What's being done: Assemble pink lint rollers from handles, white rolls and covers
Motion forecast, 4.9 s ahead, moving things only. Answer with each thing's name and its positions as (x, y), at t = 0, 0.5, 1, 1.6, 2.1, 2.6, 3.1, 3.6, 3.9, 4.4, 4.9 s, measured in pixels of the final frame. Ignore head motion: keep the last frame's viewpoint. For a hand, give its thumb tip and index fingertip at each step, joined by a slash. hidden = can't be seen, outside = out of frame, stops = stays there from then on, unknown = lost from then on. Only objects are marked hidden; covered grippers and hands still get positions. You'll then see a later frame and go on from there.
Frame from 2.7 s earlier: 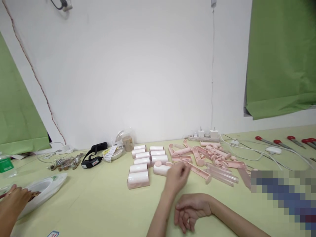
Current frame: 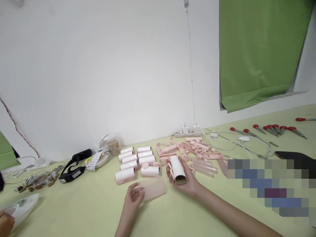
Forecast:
white lint roll: (178, 170) (177, 181) (173, 190) (172, 192) (164, 164) (172, 170) (170, 169) (174, 169) (172, 175) (162, 170) (163, 173)
pink roller frame: (183, 170) (183, 170) (183, 170) (183, 170) (183, 170) (183, 170) (183, 170) (183, 170) (180, 167) (176, 163) (181, 160)
round pink end cap: hidden hidden (167, 168) (166, 169) (159, 158) hidden hidden hidden hidden hidden hidden
left hand: (143, 189)/(139, 182) (168, 165)/(171, 164) (169, 171)/(167, 168) (167, 170)/(163, 165) (167, 166)/(160, 157) (173, 176)/(175, 168) (172, 175)/(174, 167) (175, 177)/(167, 162) (163, 162)/(169, 159) (161, 160)/(160, 161) (158, 164)/(157, 162)
right hand: (177, 158)/(169, 161) (174, 164)/(168, 161) (170, 169)/(165, 169) (169, 171)/(164, 167) (174, 164)/(170, 163) (176, 157)/(169, 163) (175, 158)/(170, 161) (173, 171)/(167, 161) (173, 192)/(167, 162) (184, 164)/(181, 163) (181, 161)/(180, 161)

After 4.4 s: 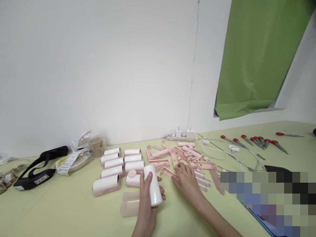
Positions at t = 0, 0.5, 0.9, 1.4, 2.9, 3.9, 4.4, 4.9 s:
white lint roll: (153, 186) (153, 189) (154, 192) (156, 199) (144, 211) (158, 205) (163, 213) (164, 213)
translucent pink cover: (131, 204) (131, 204) (131, 204) (131, 204) (131, 204) (164, 214) (165, 218) (165, 218)
pink roller frame: (168, 173) (175, 170) (167, 189) (166, 204) (153, 212) (157, 195) (163, 202) (163, 204)
translucent pink handle tube: hidden hidden hidden hidden hidden hidden (155, 170) (168, 192)
left hand: (152, 172)/(151, 171) (149, 176)/(147, 172) (150, 179)/(141, 173) (166, 191)/(150, 173) (157, 214)/(144, 182) (156, 216)/(151, 193) (156, 220)/(152, 193) (156, 221)/(153, 199)
right hand: (176, 175)/(173, 173) (174, 172)/(173, 171) (165, 182)/(163, 182) (168, 184)/(166, 183) (157, 203)/(156, 202) (153, 200)/(148, 192) (161, 172)/(159, 168) (174, 193)/(167, 191)

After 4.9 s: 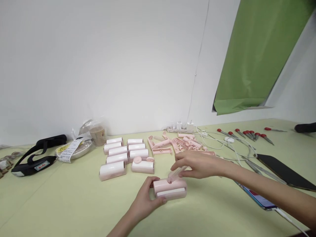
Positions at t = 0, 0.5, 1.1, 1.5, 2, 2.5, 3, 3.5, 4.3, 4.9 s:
white lint roll: (171, 192) (171, 192) (171, 193) (173, 193) (174, 192) (173, 191) (171, 190) (146, 130) (149, 132) (149, 132)
translucent pink cover: (172, 196) (172, 196) (172, 198) (174, 198) (175, 197) (174, 196) (172, 195) (146, 133) (149, 134) (149, 134)
pink roller frame: (169, 185) (169, 185) (169, 185) (174, 183) (176, 183) (174, 184) (171, 183) (147, 127) (149, 129) (149, 129)
translucent pink handle tube: (175, 174) (172, 178) (171, 173) (170, 168) (169, 168) (169, 168) (170, 165) (146, 120) stops
pink hanging loop cap: hidden hidden hidden (194, 150) (178, 155) (173, 155) (171, 149) (147, 113) stops
white lint roll: (112, 169) (112, 169) (112, 169) (112, 169) (112, 169) (112, 169) (112, 169) (112, 169) (145, 161) (174, 164)
translucent pink cover: (113, 176) (113, 176) (113, 176) (113, 176) (113, 176) (113, 176) (113, 176) (113, 176) (141, 166) (164, 153)
left hand: (163, 199)/(160, 182) (164, 200)/(160, 182) (163, 199)/(159, 182) (174, 172)/(160, 151) (178, 167)/(179, 170) (178, 169)/(174, 173) (179, 169)/(170, 153) (109, 165)/(95, 159) (141, 149)/(135, 148) (168, 138)/(160, 138)
right hand: (182, 174)/(174, 173) (180, 175)/(180, 181) (170, 162)/(165, 156) (197, 152)/(199, 153) (181, 151)/(182, 154) (171, 160)/(173, 163) (168, 147)/(170, 153) (144, 112)/(144, 112) (161, 151)/(153, 151) (175, 154)/(166, 159)

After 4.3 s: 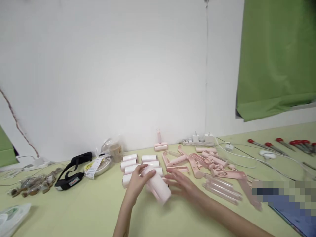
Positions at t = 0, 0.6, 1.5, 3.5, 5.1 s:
white lint roll: (158, 184) (193, 187) (198, 181) (237, 233) (163, 185)
translucent pink cover: (155, 189) (177, 175) (183, 216) stops
left hand: (154, 171)/(149, 168) (180, 157)/(173, 156) (184, 178)/(189, 184) (178, 173)/(182, 171) (154, 172)/(159, 169)
right hand: (174, 173)/(166, 172) (192, 175)/(182, 181) (194, 177)/(189, 174) outside/(217, 218) unknown

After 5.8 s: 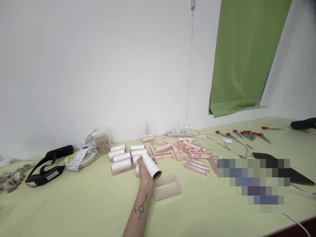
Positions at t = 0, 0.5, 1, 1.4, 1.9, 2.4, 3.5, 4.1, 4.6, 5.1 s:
white lint roll: (151, 167) (158, 170) (157, 161) (148, 165) (152, 167) (166, 173) (167, 176) (171, 179) (159, 167) (171, 162)
pink roller frame: (177, 151) (177, 151) (177, 151) (177, 150) (176, 161) (175, 184) (176, 184) (176, 191) (165, 166) (174, 157)
round pink end cap: hidden (161, 180) (159, 173) (152, 175) (156, 177) hidden hidden hidden hidden hidden
left hand: (143, 155)/(149, 155) (151, 155)/(157, 158) (154, 152)/(160, 153) (142, 152)/(148, 155) (145, 154)/(150, 157) (163, 157)/(169, 161) (179, 174)/(171, 161) (181, 190)/(175, 170) (168, 163)/(156, 148) (167, 187)/(156, 162)

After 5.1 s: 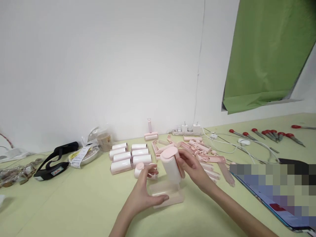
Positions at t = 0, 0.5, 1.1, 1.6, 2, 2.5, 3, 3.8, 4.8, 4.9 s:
white lint roll: (171, 169) (163, 201) (171, 197) (175, 205) (175, 204) (175, 205) (175, 206) (172, 206) (175, 207) (175, 206)
translucent pink cover: (167, 195) (168, 207) (172, 202) (176, 211) stops
pink roller frame: (177, 161) (161, 192) (169, 187) (173, 195) (174, 194) (173, 196) (174, 197) (170, 196) (175, 197) (176, 196)
translucent pink handle tube: hidden hidden hidden (165, 148) (174, 164) (173, 183) (174, 189) (170, 182) (170, 177) (169, 178)
pink hanging loop cap: hidden hidden hidden hidden hidden hidden hidden (174, 144) (172, 160) (169, 163)
left hand: (166, 198)/(156, 167) (163, 207)/(156, 182) (163, 207)/(155, 181) (164, 215)/(159, 185) (163, 213)/(162, 190) (164, 213)/(162, 189) (164, 213)/(160, 187) (162, 221)/(156, 190) (181, 171)/(173, 179) (181, 173)/(174, 182)
right hand: (177, 160)/(171, 154) (160, 198)/(154, 188) (167, 154)/(166, 152) (167, 148)/(166, 146) (179, 167)/(173, 161) (180, 184)/(175, 183) (180, 185)/(180, 189) (171, 144)/(174, 147) (175, 162)/(172, 149) (171, 170)/(166, 157)

